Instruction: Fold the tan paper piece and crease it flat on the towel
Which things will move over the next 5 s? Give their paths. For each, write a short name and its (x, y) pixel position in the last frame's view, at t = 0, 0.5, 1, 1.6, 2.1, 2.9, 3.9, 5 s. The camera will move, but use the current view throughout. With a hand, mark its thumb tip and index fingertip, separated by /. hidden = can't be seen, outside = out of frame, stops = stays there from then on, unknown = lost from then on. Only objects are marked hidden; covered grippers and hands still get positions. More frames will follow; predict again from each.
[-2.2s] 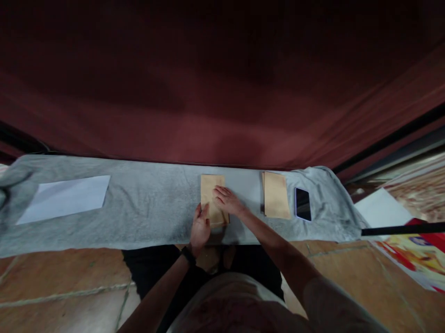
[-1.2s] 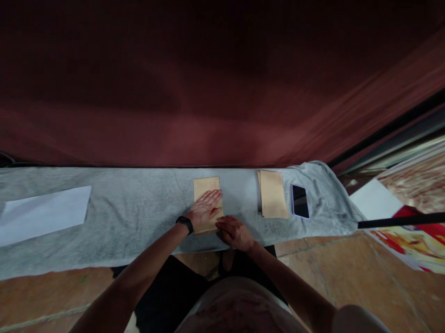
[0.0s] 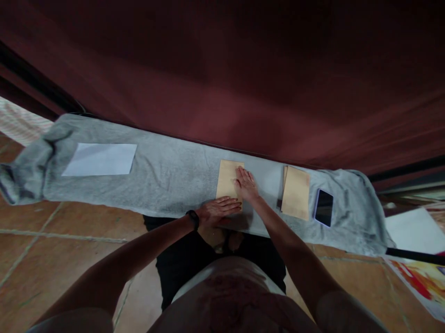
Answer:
left hand: (230, 223)/(242, 211) (230, 217)/(241, 211) (229, 215)/(237, 209) (228, 216)/(236, 207) (228, 212)/(234, 201) (232, 202)/(236, 194) (240, 197)/(245, 185) (234, 214)/(241, 203)
right hand: (235, 182)/(237, 170) (235, 190)/(236, 177) (235, 203)/(235, 190) (236, 217)/(235, 204) (236, 217)/(235, 206) (237, 218)/(235, 210) (237, 221)/(234, 211) (240, 220)/(234, 211)

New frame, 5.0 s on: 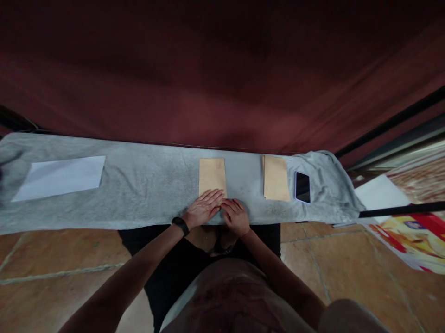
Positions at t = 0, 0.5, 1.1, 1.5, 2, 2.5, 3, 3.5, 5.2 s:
left hand: (219, 209)/(224, 197) (213, 211)/(217, 201) (213, 210)/(216, 203) (212, 209)/(217, 202) (210, 210)/(216, 204) (210, 208)/(217, 201) (209, 209)/(216, 203) (214, 212)/(218, 198) (205, 205)/(202, 193)
right hand: (225, 213)/(218, 206) (225, 211)/(220, 205) (217, 182)/(215, 172) (218, 187)/(215, 178) (223, 211)/(219, 206) (222, 204)/(220, 204) (214, 214)/(211, 203) (215, 218)/(213, 204) (211, 217)/(211, 203)

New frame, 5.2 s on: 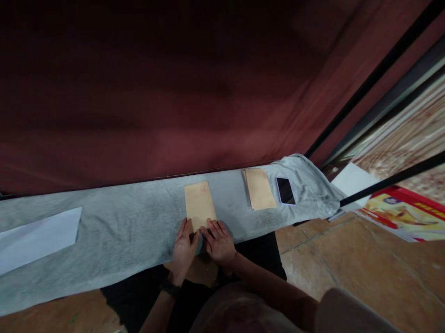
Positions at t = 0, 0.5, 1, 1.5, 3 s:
tan paper envelope: (200, 205) (202, 198) (219, 199) (211, 202) (211, 203)
left hand: (196, 232)/(191, 220) (206, 221)/(197, 206) (212, 216)/(208, 212) (206, 228)/(204, 221) (222, 226)/(227, 216)
right hand: (204, 244)/(201, 229) (207, 227)/(206, 216) (216, 216)/(214, 221) (224, 232)/(219, 222) (231, 227)/(224, 230)

